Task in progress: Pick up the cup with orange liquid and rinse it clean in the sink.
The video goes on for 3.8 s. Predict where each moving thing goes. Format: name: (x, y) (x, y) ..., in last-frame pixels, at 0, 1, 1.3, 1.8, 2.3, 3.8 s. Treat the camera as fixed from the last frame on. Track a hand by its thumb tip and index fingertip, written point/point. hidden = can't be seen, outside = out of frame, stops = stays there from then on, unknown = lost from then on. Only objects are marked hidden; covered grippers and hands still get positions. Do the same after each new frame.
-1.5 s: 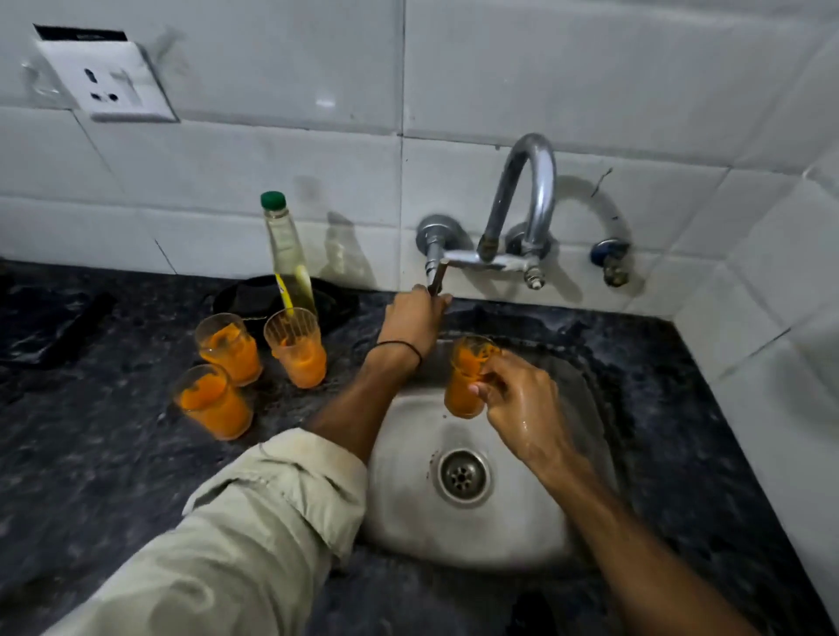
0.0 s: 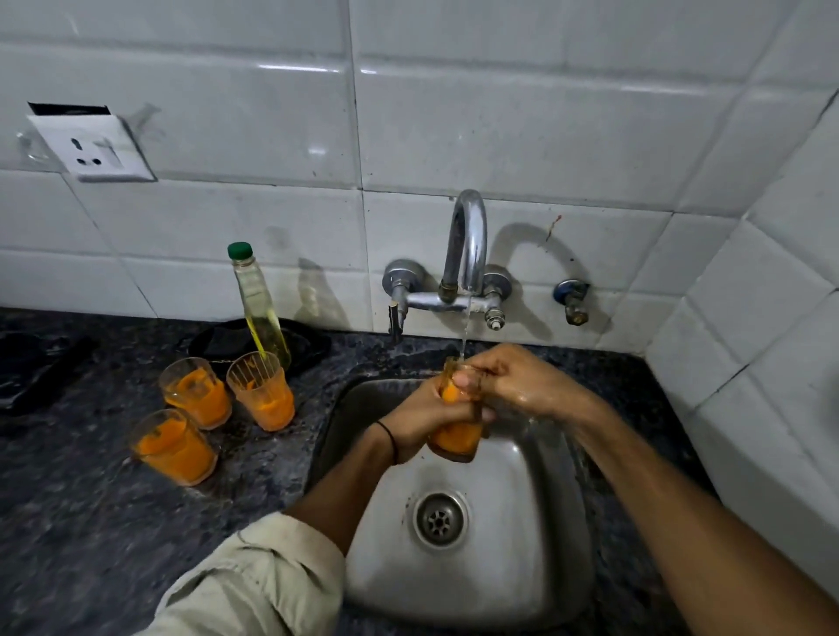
clear drinking glass: (458, 413) (452, 379) (455, 377) (450, 399) (443, 409) (437, 392)
left hand: (489, 421)/(492, 389) (401, 303)/(401, 345) (442, 365)/(460, 390) (477, 405)/(470, 378) (473, 418)/(467, 391) (459, 419)/(443, 371)
right hand: (452, 376)/(470, 401) (438, 373)/(451, 391) (451, 361)/(451, 377) (436, 375)/(453, 397) (445, 387)/(452, 402) (491, 409)/(432, 398)

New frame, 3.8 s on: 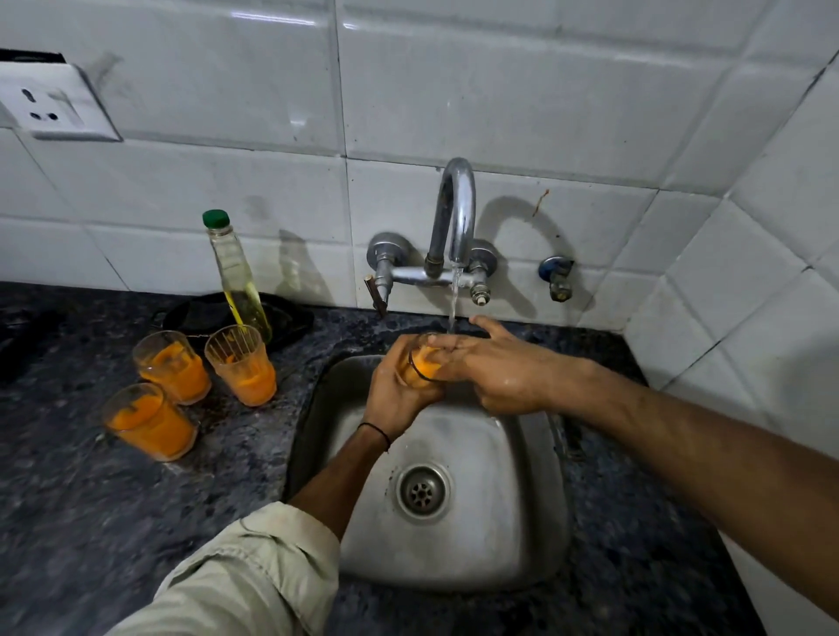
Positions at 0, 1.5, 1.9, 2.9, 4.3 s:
clear drinking glass: (422, 366) (410, 462) (428, 427) (425, 363) (431, 350)
left hand: (443, 392)/(429, 346) (385, 474)/(388, 450) (445, 456)/(434, 419) (447, 368)/(436, 355) (439, 376)/(432, 345)
right hand: (476, 382)/(418, 372) (420, 439)/(402, 445) (415, 406)/(419, 424) (416, 346)/(424, 366) (409, 340)/(419, 368)

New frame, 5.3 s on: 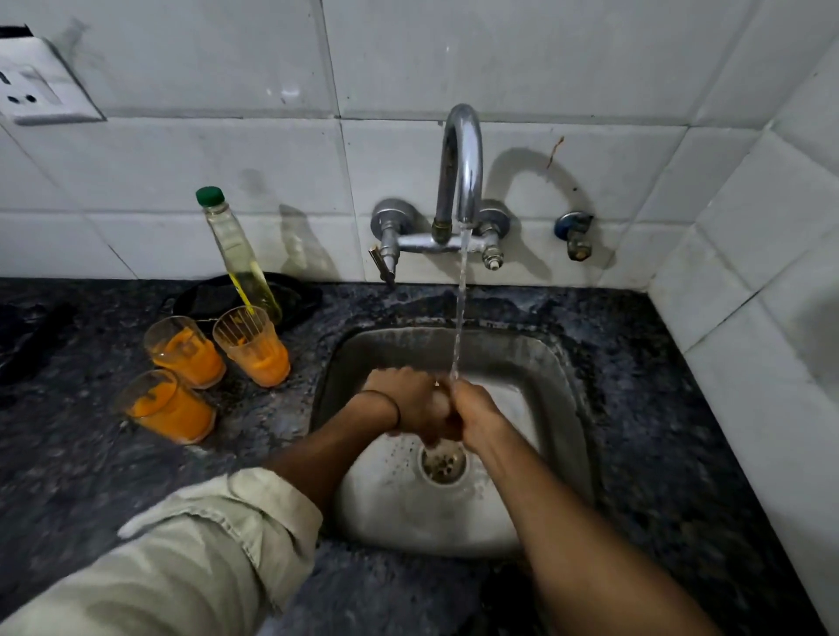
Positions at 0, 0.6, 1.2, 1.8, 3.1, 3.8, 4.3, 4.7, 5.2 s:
clear drinking glass: (440, 407) (456, 371) (460, 349) (442, 339) (446, 375) (442, 364) (436, 398) (438, 376) (450, 368)
left hand: (438, 436)/(429, 407) (487, 378)/(467, 368) (483, 376)/(472, 338) (464, 380)/(457, 318) (438, 364)/(464, 365) (423, 322)/(424, 336) (420, 367)/(444, 384) (423, 349)/(455, 352) (441, 344)/(469, 345)
right hand: (433, 377)/(426, 390) (437, 345)/(457, 375) (446, 304)/(454, 339) (497, 352)/(439, 351) (457, 393)/(453, 395) (466, 346)/(442, 353) (452, 351)/(440, 379) (414, 342)/(444, 370) (422, 334)/(446, 362)

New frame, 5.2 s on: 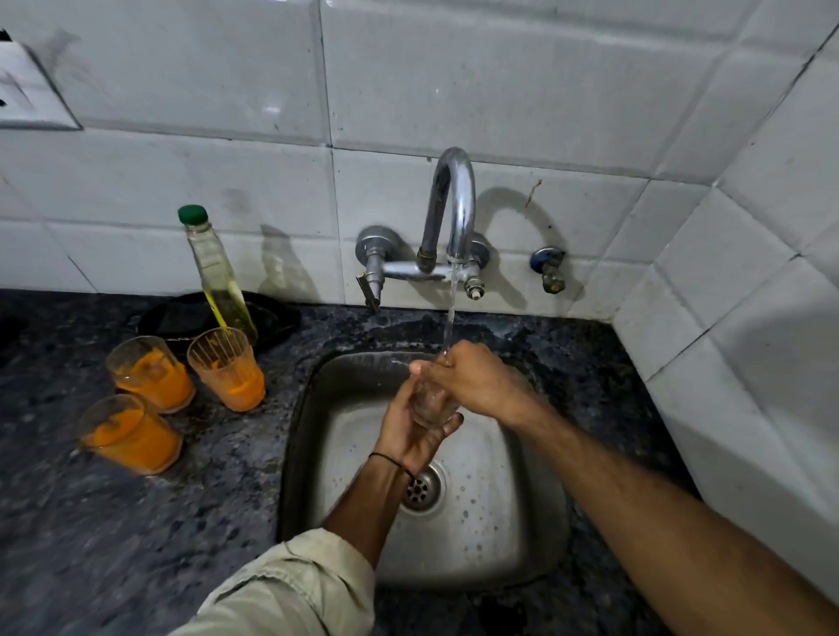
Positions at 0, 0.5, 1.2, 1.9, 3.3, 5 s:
clear drinking glass: (434, 396) (424, 406) (418, 385) (429, 399) (424, 399) (409, 380)
left hand: (425, 371)/(452, 372) (420, 376)/(445, 385) (398, 363)/(415, 367) (413, 361)/(444, 374) (418, 376)/(441, 372) (397, 376)/(413, 377)
right hand: (408, 362)/(431, 389) (424, 426)/(417, 423) (419, 406)/(409, 403) (404, 364)/(427, 387) (419, 400)/(403, 378) (424, 368)/(427, 375)

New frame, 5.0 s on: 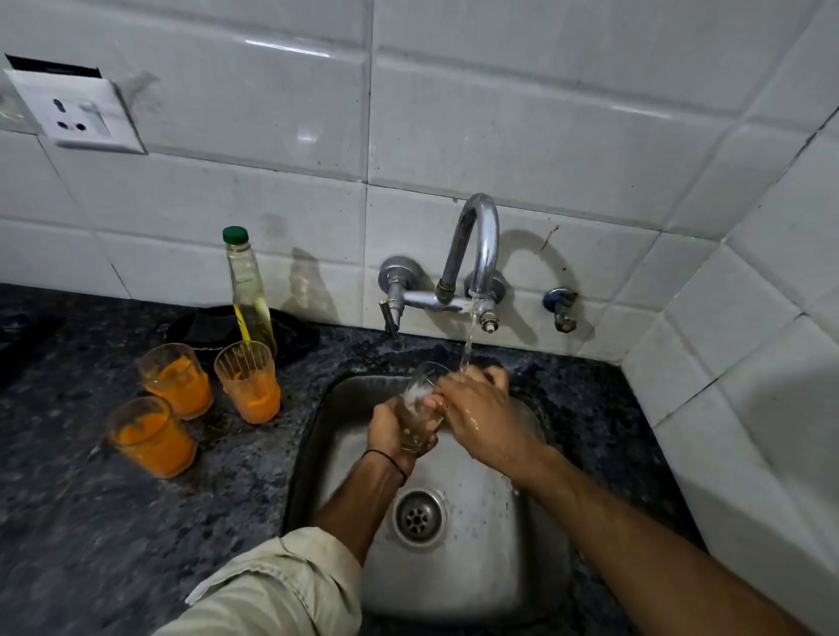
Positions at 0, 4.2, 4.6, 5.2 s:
clear drinking glass: (421, 405) (447, 434) (429, 440) (431, 431)
left hand: (409, 401)/(424, 403) (451, 405)/(452, 408) (443, 425)/(446, 414) (420, 408)/(442, 410)

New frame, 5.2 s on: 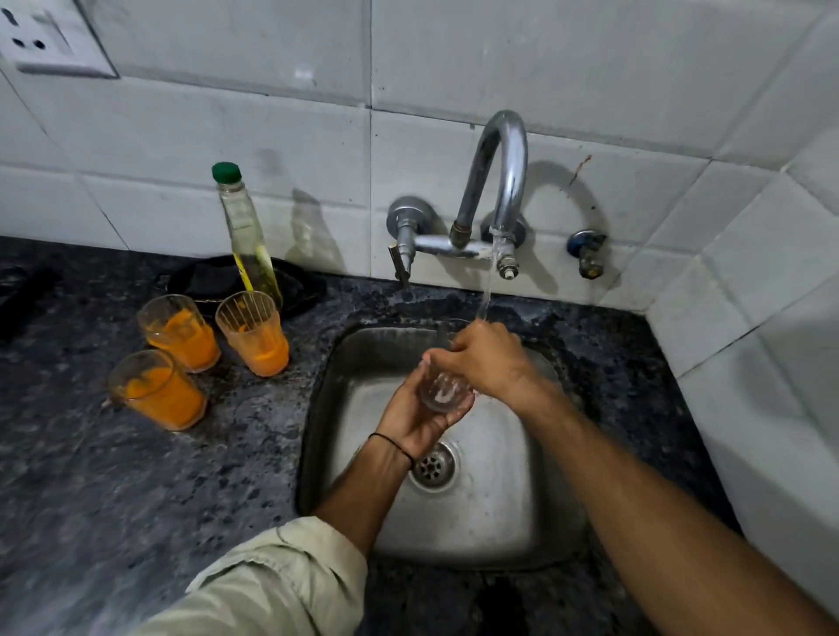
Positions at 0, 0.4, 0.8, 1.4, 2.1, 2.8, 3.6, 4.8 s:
clear drinking glass: (446, 383) (463, 374) (468, 337) (467, 328) (464, 396) (381, 395) outside outside
left hand: (434, 359)/(457, 361) (441, 360)/(455, 347) (408, 254)/(401, 256) (458, 311)/(455, 311) (503, 396)/(465, 350) (311, 365)/(321, 374) outside outside
right hand: (432, 361)/(447, 375) (447, 383)/(478, 394) (453, 339)/(493, 357) (488, 308)/(486, 330) (471, 439)/(460, 394) (354, 437)/(367, 412) outside outside

